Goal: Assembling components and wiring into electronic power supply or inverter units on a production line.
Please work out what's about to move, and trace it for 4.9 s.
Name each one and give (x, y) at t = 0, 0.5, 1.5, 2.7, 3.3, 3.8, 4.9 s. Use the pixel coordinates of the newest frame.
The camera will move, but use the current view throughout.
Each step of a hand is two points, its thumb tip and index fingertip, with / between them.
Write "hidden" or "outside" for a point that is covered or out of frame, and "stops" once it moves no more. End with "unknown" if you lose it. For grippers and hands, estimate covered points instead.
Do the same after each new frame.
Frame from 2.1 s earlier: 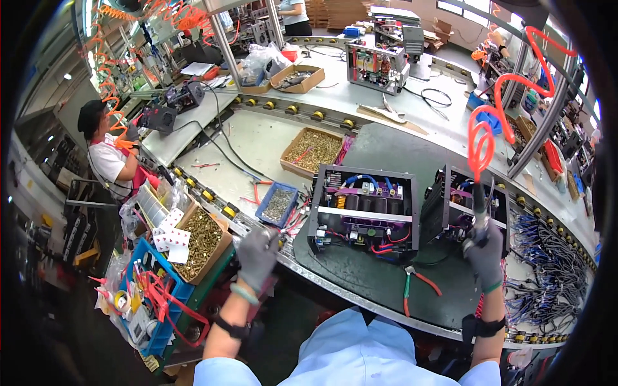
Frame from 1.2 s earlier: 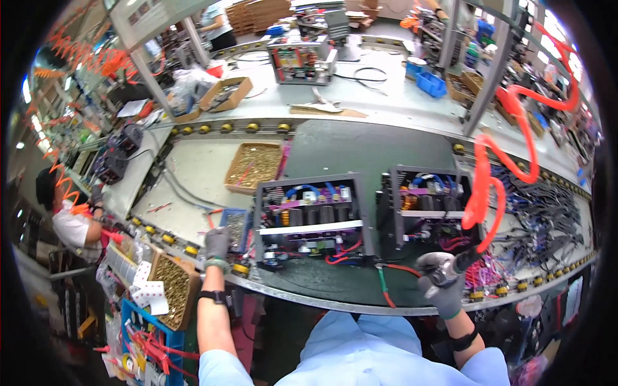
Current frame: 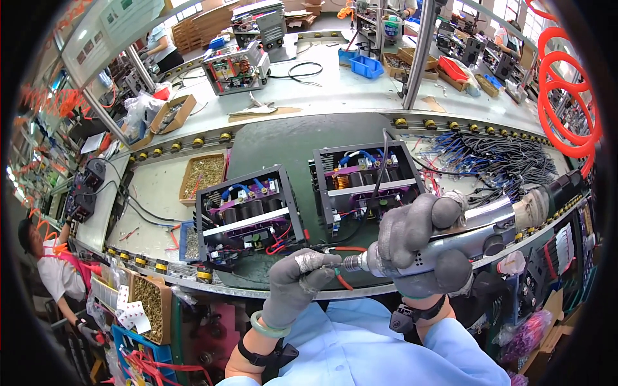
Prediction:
silver pneumatic screwdriver: (464, 234) (460, 227) (363, 120) (276, 200) (207, 228) (179, 166) (484, 226)
left hand: (332, 270)/(335, 258) (337, 271)/(341, 260) (335, 247)/(340, 236) (225, 259)/(239, 250) (198, 266)/(220, 263) (227, 238)/(212, 235) (210, 235)/(191, 219)
right hand: (466, 275)/(444, 212) (460, 267)/(433, 203) (325, 137)/(329, 123) (239, 250)/(225, 184) (185, 269)/(174, 209) (161, 195)/(161, 173) (448, 241)/(457, 206)

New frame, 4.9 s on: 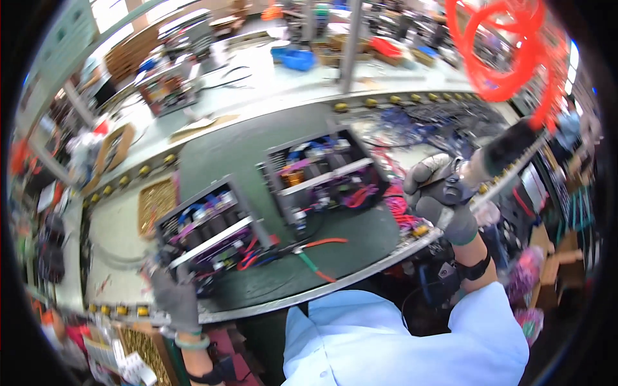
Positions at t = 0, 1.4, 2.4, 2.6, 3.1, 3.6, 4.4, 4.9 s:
silver pneumatic screwdriver: (454, 186) (463, 224) (469, 226) stops
red and green handled cutters: (311, 255) hidden (419, 184) (427, 183) stops
dark green work pallet: (266, 207) (301, 172) (132, 227) (121, 227) (110, 231) stops
black power cable: (355, 134) (355, 134) (296, 217) (280, 202) (176, 195) (138, 275) stops
left hand: (179, 265)/(156, 254) (393, 214)/(374, 213) (211, 236)/(209, 216) (205, 210)/(199, 190) (103, 236)/(101, 230) (89, 281)/(81, 276) (252, 247)/(258, 247) (268, 218)/(277, 223)
right hand: (422, 209)/(422, 174) (457, 226)/(467, 222) (421, 195)/(421, 189) (412, 209)/(416, 200) (420, 204)/(417, 201) (397, 205)/(392, 197) (354, 151)/(356, 148) (351, 137)/(355, 135)

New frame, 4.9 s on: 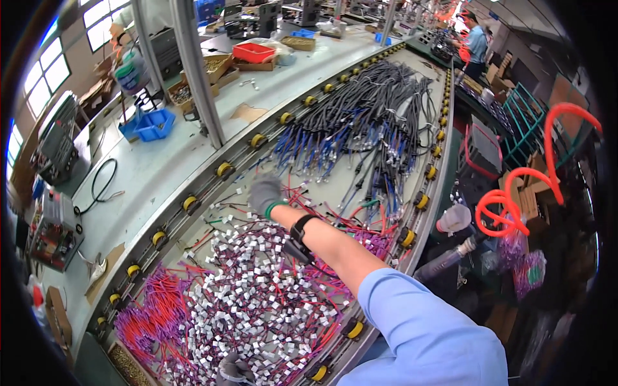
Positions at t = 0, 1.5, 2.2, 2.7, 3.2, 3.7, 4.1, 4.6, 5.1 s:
left hand: (225, 361)/(235, 354) outside outside outside (262, 381)/(249, 377) (264, 381)/(255, 376) (263, 382)/(258, 376) (263, 382)/(251, 377) (266, 384)/(252, 377)
right hand: (252, 193)/(256, 187) (315, 342)/(313, 340) (312, 353)/(311, 349) (330, 323)/(328, 321) (329, 320)/(329, 317) (328, 320)/(326, 317) (324, 320)/(320, 315) (323, 322)/(320, 317) (313, 300)/(309, 289)

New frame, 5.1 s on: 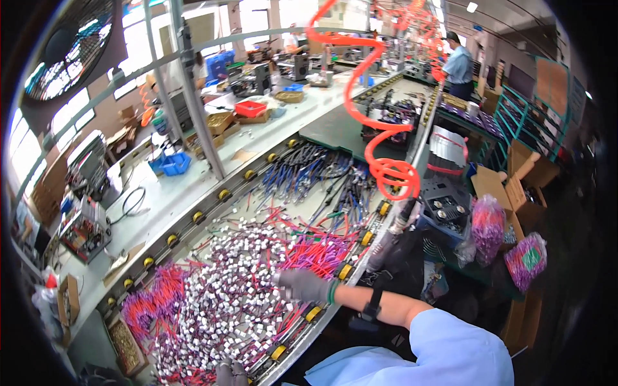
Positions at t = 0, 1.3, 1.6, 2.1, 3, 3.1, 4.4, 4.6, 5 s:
dark green work pallet: (352, 135) (232, 271) (208, 305) (200, 310) (204, 332) (205, 332) (212, 343) stops
left hand: (237, 366)/(227, 359) (233, 356)/(224, 355) (170, 327)/(158, 319) outside/(158, 383) unknown
right hand: (283, 289)/(280, 280) (262, 329)/(253, 317) (328, 319)/(316, 305) (332, 314)/(320, 300) (311, 322)/(302, 322) (311, 323)/(301, 323) outside (277, 363)/(274, 357) (394, 324)/(388, 330)

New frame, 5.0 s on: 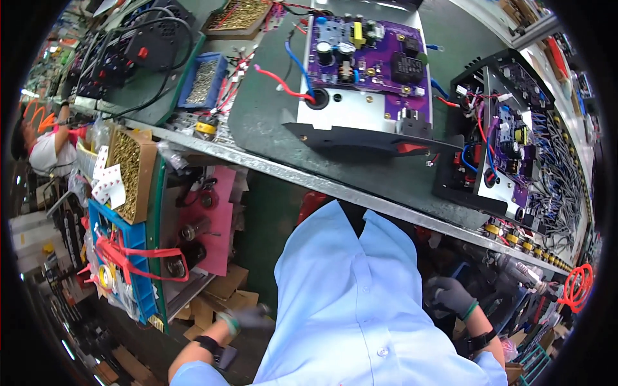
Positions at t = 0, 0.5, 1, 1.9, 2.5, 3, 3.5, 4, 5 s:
black strap-on camera device: hidden hidden hidden (233, 212) (237, 220) (252, 184) (235, 213) (248, 272) hidden
left hand: (272, 322)/(269, 312) (232, 220)/(235, 232) (188, 137)/(190, 128) (212, 176)/(211, 169) (223, 156)/(233, 149) (262, 204)/(258, 192) (255, 246)/(250, 233) (248, 270)/(255, 271) (275, 278)/(275, 280)
right hand: (436, 293)/(427, 287) (431, 263)/(425, 251) (232, 280)/(219, 223) (227, 227)/(233, 218) (239, 226)/(243, 222) (239, 197)/(246, 191) (229, 226)/(242, 203) (397, 231)/(386, 208) (356, 355)/(357, 331)

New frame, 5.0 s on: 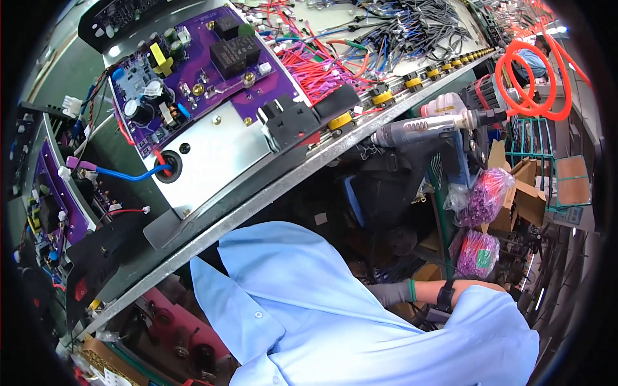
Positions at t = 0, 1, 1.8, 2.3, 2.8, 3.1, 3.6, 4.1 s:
left hand: (250, 322)/(253, 322) (245, 327)/(247, 327) (167, 379)/(161, 356) unknown
right hand: (362, 318)/(343, 297) (360, 270)/(363, 247) unknown

